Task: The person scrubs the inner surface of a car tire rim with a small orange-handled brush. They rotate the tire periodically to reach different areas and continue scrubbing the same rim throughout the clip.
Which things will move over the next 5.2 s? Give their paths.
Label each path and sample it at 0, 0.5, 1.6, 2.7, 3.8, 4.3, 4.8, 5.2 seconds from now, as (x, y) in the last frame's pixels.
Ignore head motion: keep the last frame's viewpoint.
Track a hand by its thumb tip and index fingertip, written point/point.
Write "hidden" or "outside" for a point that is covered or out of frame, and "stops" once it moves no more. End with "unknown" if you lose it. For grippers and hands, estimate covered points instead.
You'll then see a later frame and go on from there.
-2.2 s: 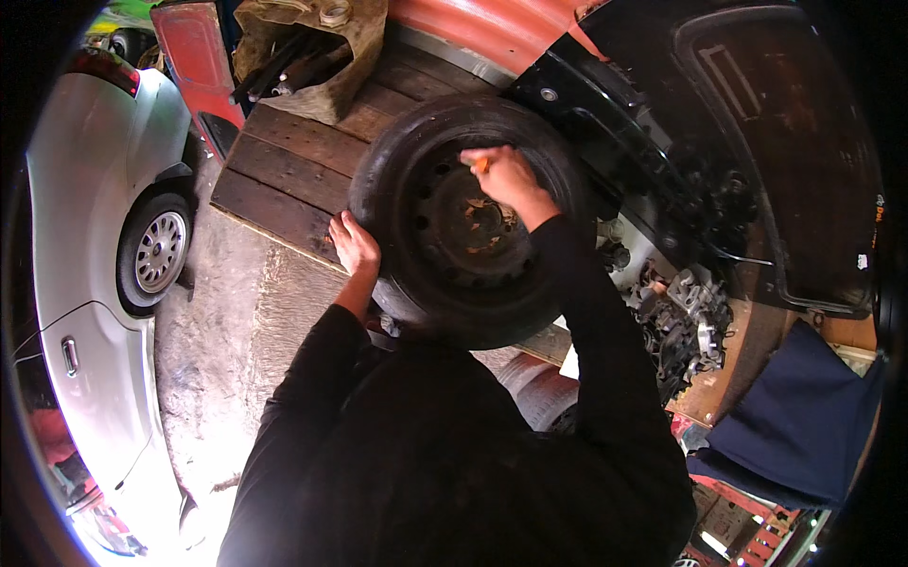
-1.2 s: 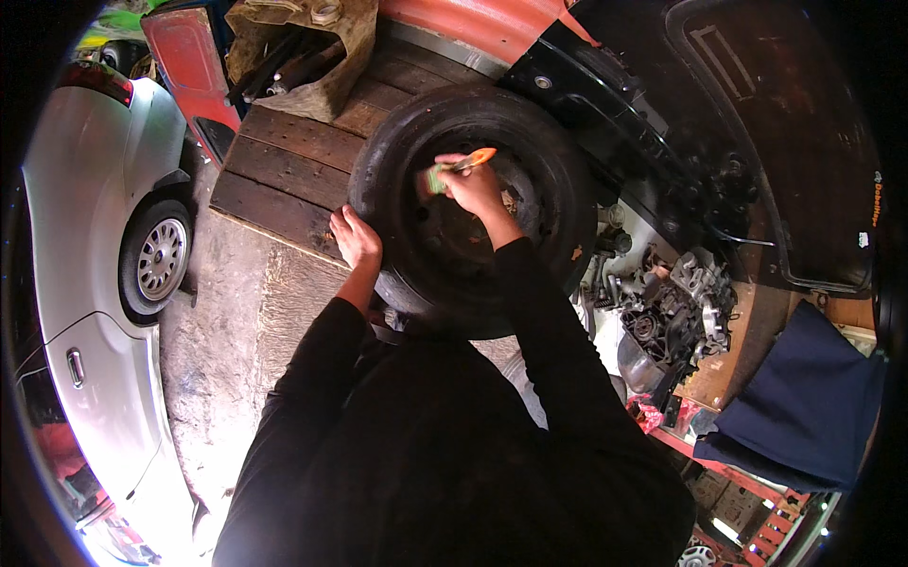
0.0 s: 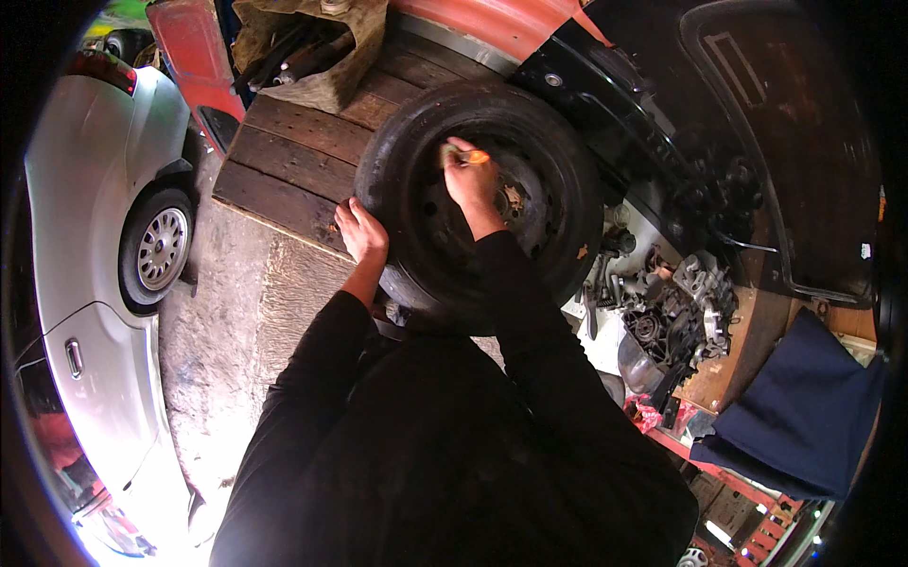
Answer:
small orange-handled brush: (465, 156) (453, 164) (449, 209) (454, 234) (514, 249) (520, 250) (484, 259) (485, 258)
left hand: (353, 198)/(350, 201) (352, 198)/(349, 202) (343, 197)/(339, 202) (336, 196)/(330, 202) (329, 192)/(323, 198) (324, 186)/(317, 192) (327, 185)/(312, 193) (323, 184)/(308, 192)
right hand: (447, 150)/(452, 141) (430, 167)/(430, 155) (432, 221)/(424, 208) (446, 256)/(437, 244) (512, 266)/(496, 262) (521, 266)/(508, 262) (486, 274)/(476, 270) (481, 279)/(467, 272)

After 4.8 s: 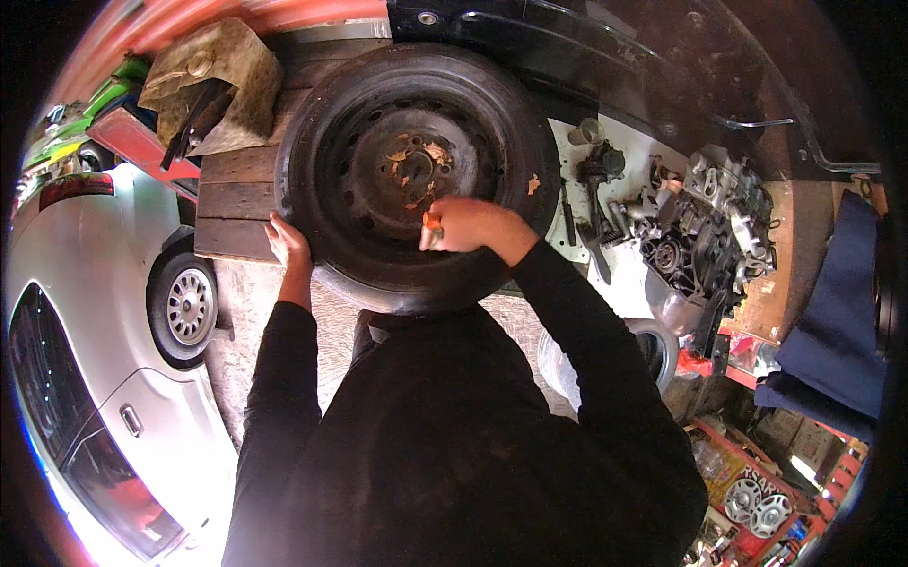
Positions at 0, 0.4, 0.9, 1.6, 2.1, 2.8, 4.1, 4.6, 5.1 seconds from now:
small orange-handled brush: (430, 228) (425, 228) (447, 217) (506, 147) (355, 168) (403, 83) (491, 121) (511, 125) (497, 142)
right hand: (436, 244)/(426, 242) (426, 251)/(410, 249) (450, 245)/(431, 242) (492, 149)/(490, 143) (357, 169)/(341, 172) (399, 94)/(385, 91) (484, 126)/(478, 121) (500, 130)/(497, 123) (488, 143)/(479, 138)

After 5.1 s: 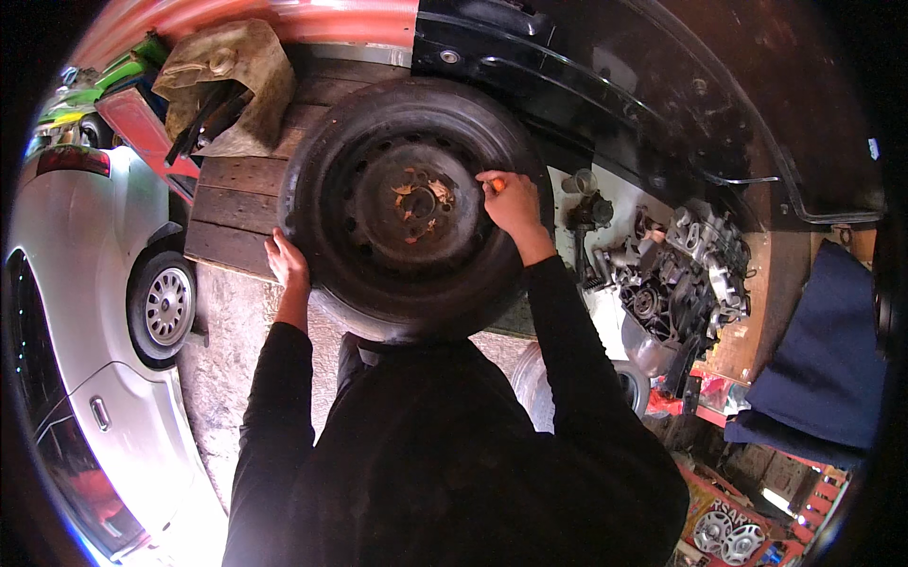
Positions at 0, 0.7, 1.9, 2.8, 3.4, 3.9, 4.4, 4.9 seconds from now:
small orange-handled brush: (495, 184) (498, 186) (438, 224) (438, 222) (431, 227) (429, 229) (416, 208) (406, 207)
right hand: (487, 185)/(479, 179) (491, 188)/(487, 183) (426, 230)/(418, 224) (427, 230)/(423, 225) (417, 231)/(414, 226) (418, 229)/(415, 223) (396, 209)/(395, 203) (393, 207)/(392, 204)

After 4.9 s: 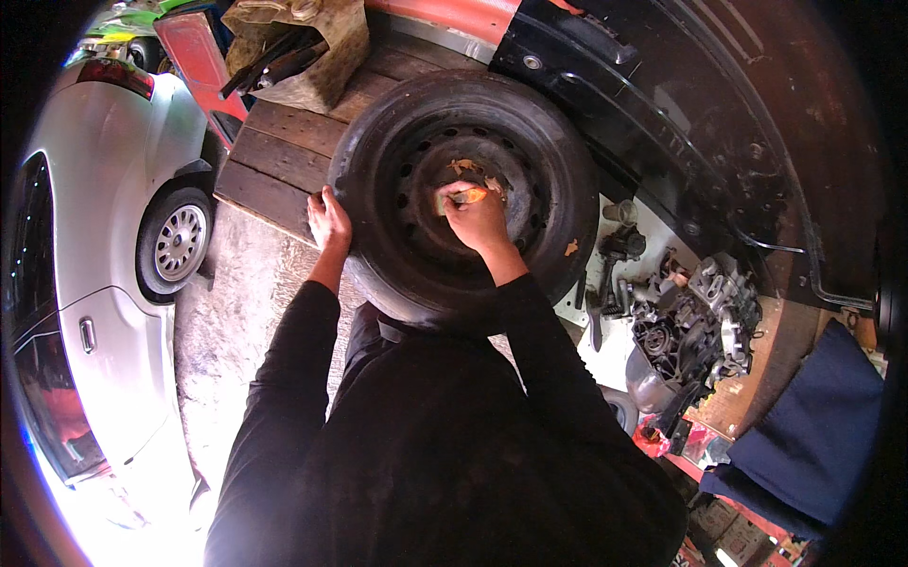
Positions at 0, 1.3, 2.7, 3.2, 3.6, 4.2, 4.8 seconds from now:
small orange-handled brush: (461, 197) (480, 224) (489, 188) (473, 184) (481, 187) (489, 181) (480, 185)
right hand: (448, 195)/(448, 191) (465, 221)/(465, 217) (479, 188)/(474, 185) (460, 185)/(458, 183) (462, 188)/(462, 187) (475, 177)/(473, 172) (476, 188)/(466, 188)

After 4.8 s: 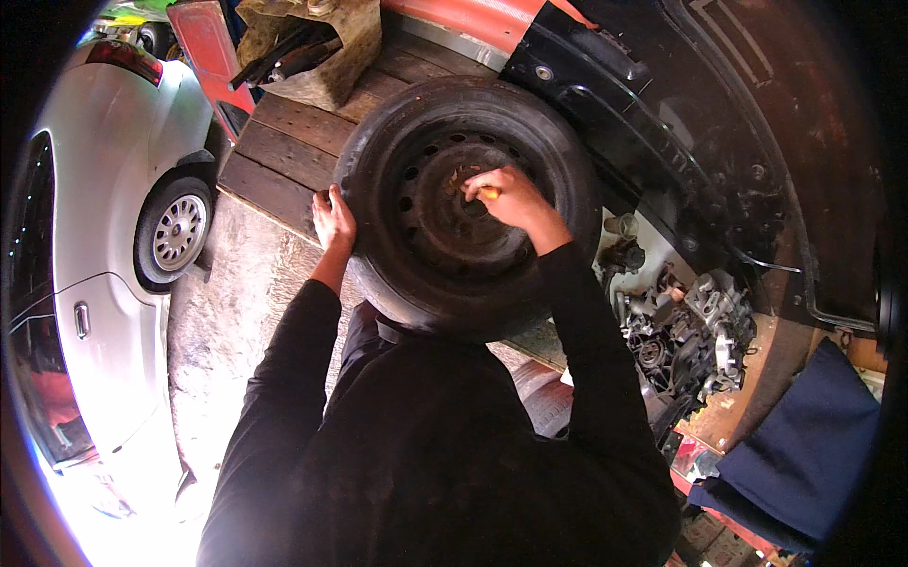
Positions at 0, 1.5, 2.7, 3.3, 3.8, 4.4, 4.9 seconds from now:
small orange-handled brush: (482, 191) (496, 183) (471, 195) (498, 194) (488, 204) (510, 211) (516, 208)
left hand: (333, 184)/(329, 193) (330, 186)/(326, 196) (335, 186)/(330, 195) (349, 189)/(339, 196) stops
right hand: (479, 195)/(468, 194) (492, 193)/(484, 195) (471, 190)/(463, 194) (479, 191)/(479, 190) (476, 205)/(474, 203) (495, 207)/(498, 203) (496, 201)/(501, 196)

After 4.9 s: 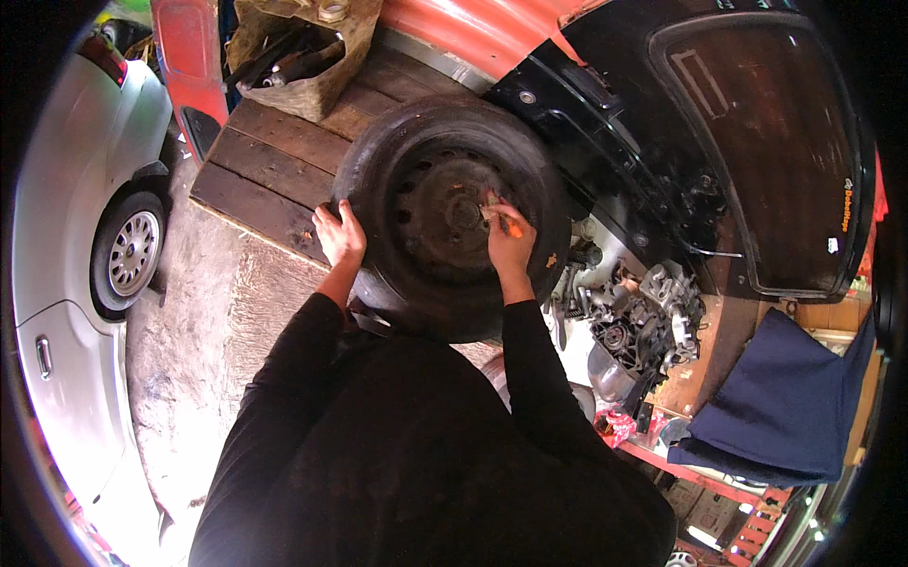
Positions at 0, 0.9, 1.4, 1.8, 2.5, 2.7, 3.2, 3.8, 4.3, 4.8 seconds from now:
small orange-handled brush: (504, 218) (482, 199) (483, 198) (474, 217) (470, 219) (486, 217) (493, 220) (484, 202) (429, 159) (433, 158)
right hand: (486, 212)/(489, 208) (470, 200)/(466, 199) (470, 197)/(470, 195) (461, 218)/(461, 215) (461, 217)/(461, 214) (471, 212)/(472, 209) (480, 214)/(481, 211) (471, 195)/(473, 195) (420, 151)/(421, 152) (425, 148)/(426, 143)

